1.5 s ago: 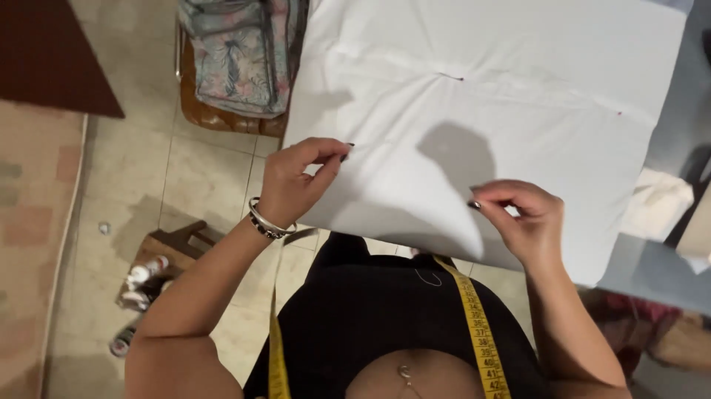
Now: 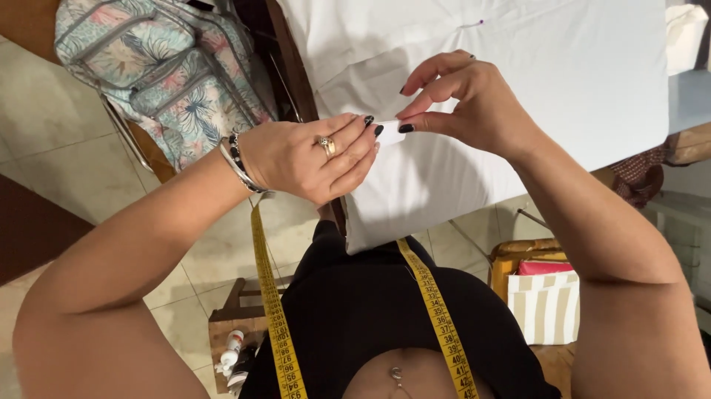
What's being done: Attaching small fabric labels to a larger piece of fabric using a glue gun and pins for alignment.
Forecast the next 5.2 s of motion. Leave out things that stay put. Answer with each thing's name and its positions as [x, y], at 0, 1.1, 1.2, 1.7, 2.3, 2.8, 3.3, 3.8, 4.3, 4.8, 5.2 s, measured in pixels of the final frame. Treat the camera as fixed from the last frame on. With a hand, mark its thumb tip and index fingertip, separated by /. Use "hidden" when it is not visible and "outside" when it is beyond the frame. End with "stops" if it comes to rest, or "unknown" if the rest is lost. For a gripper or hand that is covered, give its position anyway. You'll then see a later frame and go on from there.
small white fabric strip: [389, 131] [369, 71] [367, 70] [360, 65] [360, 65] [359, 66] [360, 66] [362, 66] [337, 70] [338, 68] [345, 71]
large white pinned fabric cover: [489, 55] [478, 48] [475, 48] [476, 46] [474, 46] [472, 44] [473, 36] [471, 41] [470, 36] stops
left hand: [364, 160]/[372, 151] [336, 53]/[350, 45] [337, 51]/[350, 45] [339, 52]/[350, 49] [345, 54]/[348, 60] [346, 52]/[347, 56] [344, 56]/[346, 58] [335, 63]/[336, 70] [325, 83]/[329, 66] [320, 71]/[327, 73] [325, 66]/[331, 77]
right hand: [402, 125]/[402, 117] [386, 49]/[387, 51] [384, 49]/[385, 50] [375, 41]/[387, 58] [379, 39]/[382, 57] [358, 112]/[356, 72] [355, 111]/[349, 76] [390, 86]/[378, 63] [349, 70]/[345, 65] [357, 74]/[356, 71] [364, 73]/[361, 70]

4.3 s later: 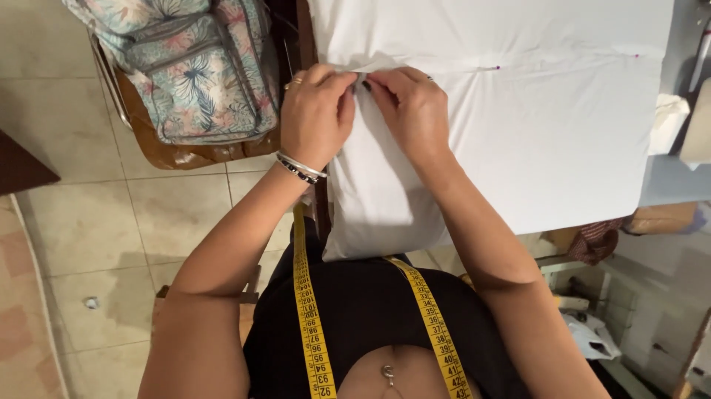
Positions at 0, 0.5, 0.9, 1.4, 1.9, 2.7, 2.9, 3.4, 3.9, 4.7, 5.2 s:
small white fabric strip: [361, 80] [362, 78] [367, 82] [375, 80] [380, 84] [375, 78] [374, 77] [382, 82] [386, 83] hidden hidden
left hand: [347, 90]/[354, 74] [343, 76]/[349, 80] [348, 72]/[351, 84] [373, 90]/[336, 93] [368, 90]/[359, 100] [362, 79]/[368, 78] [367, 78]/[368, 87] [363, 86]/[354, 95] [367, 84]/[359, 85] [387, 98]/[383, 127] [414, 162]/[404, 95]
right hand: [374, 84]/[371, 78] [380, 89]/[379, 86] [386, 90]/[384, 86] [391, 89]/[384, 87] [405, 85]/[405, 85] [373, 89]/[383, 74] [386, 90]/[382, 78] [425, 76]/[425, 84] [433, 111]/[408, 93] [414, 81]/[403, 71] [414, 38]/[391, 47]

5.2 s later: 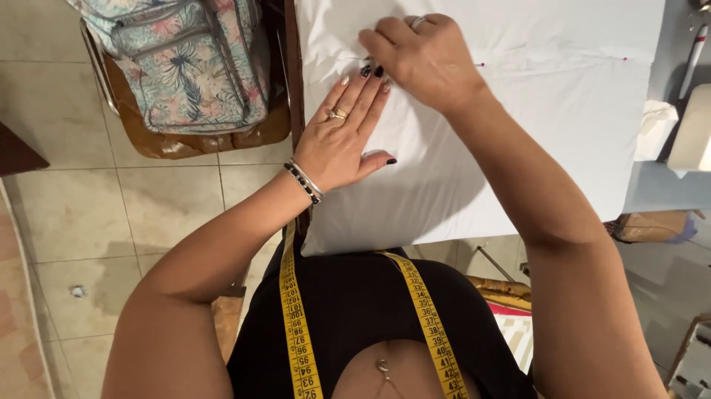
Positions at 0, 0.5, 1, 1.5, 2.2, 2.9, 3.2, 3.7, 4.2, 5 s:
small white fabric strip: hidden hidden hidden hidden hidden hidden [651, 323] outside outside outside
large white pinned fabric cover: [478, 78] [480, 73] [477, 68] [486, 67] [471, 74] [419, 63] [419, 63] [419, 63] [419, 63] hidden
left hand: [396, 156]/[386, 88] [392, 151]/[381, 92] [390, 154]/[354, 87] [386, 136]/[347, 72] [398, 138]/[374, 82] [467, 203]/[489, 177] [644, 338]/[666, 314] outside outside outside
right hand: [396, 29]/[372, 37] [379, 63]/[367, 67] [347, 45]/[347, 73] [386, 49]/[373, 52] [390, 72]/[381, 67] [554, 252]/[556, 237] [653, 327]/[656, 316] outside outside outside

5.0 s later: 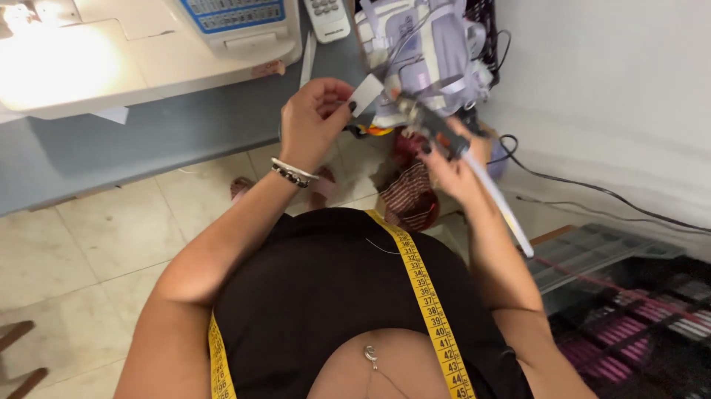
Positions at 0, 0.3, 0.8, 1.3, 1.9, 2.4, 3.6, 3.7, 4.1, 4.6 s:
small white fabric strip: [366, 94] [421, 88] [442, 80] [444, 83] [441, 80] [439, 85] [438, 86] [436, 84] [433, 89] [435, 92]
black hot glue gun: [432, 125] [460, 123] [473, 118] [471, 124] [482, 123] [496, 112] [492, 118] [483, 114] [486, 114] [501, 121]
left hand: [349, 103]/[347, 90] [402, 98]/[408, 78] [408, 92]/[426, 67] [405, 90]/[423, 65] [411, 92]/[418, 61] [414, 101]/[425, 70] [408, 97]/[423, 69] [412, 96]/[423, 68] [404, 103]/[424, 68] [402, 97]/[416, 66]
right hand: [427, 146]/[433, 127] [444, 139]/[444, 127] [455, 125]/[453, 140] [458, 144]/[454, 136] [467, 143]/[459, 144] [480, 133]/[465, 143] [477, 139]/[469, 137] [469, 137]/[470, 133] [460, 131]/[461, 142] [486, 142]/[475, 141]

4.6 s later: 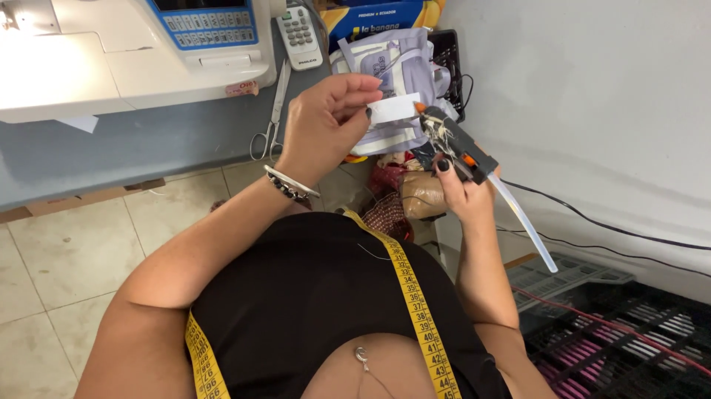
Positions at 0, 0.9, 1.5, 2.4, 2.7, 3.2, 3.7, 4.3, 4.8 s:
small white fabric strip: [393, 109] [229, 127] [75, 197] outside outside outside outside outside outside
black hot glue gun: [455, 141] [343, 117] [330, 123] [308, 131] [308, 131] [308, 131] hidden hidden hidden
left hand: [363, 112]/[376, 85] [200, 144]/[196, 115] [52, 218]/[29, 189] outside outside outside outside outside outside
right hand: [442, 159]/[434, 160] [365, 141]/[354, 108] [342, 151]/[336, 95] [71, 180]/[52, 170] outside outside outside outside outside

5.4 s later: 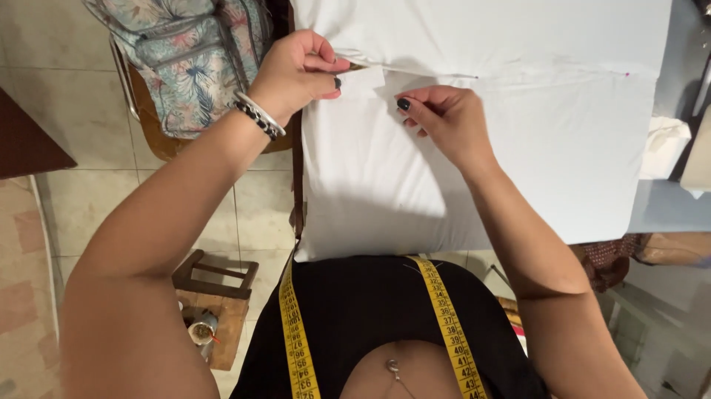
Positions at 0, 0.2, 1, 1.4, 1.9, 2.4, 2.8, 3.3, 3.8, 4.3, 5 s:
small white fabric strip: [362, 81] [361, 84] [360, 97] [368, 83] [376, 80] [375, 80] [375, 81] [376, 80] [372, 71] [368, 71] [360, 73]
left hand: [334, 85]/[332, 64] [334, 89]/[335, 65] [350, 66]/[345, 75] [359, 60]/[353, 66] [346, 56]/[352, 72] [345, 58]/[348, 77] [352, 60]/[350, 78] [353, 63]/[350, 80] [349, 67]/[351, 75] [352, 59]/[359, 62] [351, 65]/[348, 71]
right hand: [405, 103]/[399, 100] [391, 93]/[383, 93] [379, 108]/[372, 114] [377, 94]/[367, 100] [383, 85]/[374, 91] [383, 83]/[377, 89] [386, 82]/[378, 91] [389, 86]/[390, 90] [382, 69]/[378, 82] [381, 74]/[379, 85] [375, 68]/[385, 89]

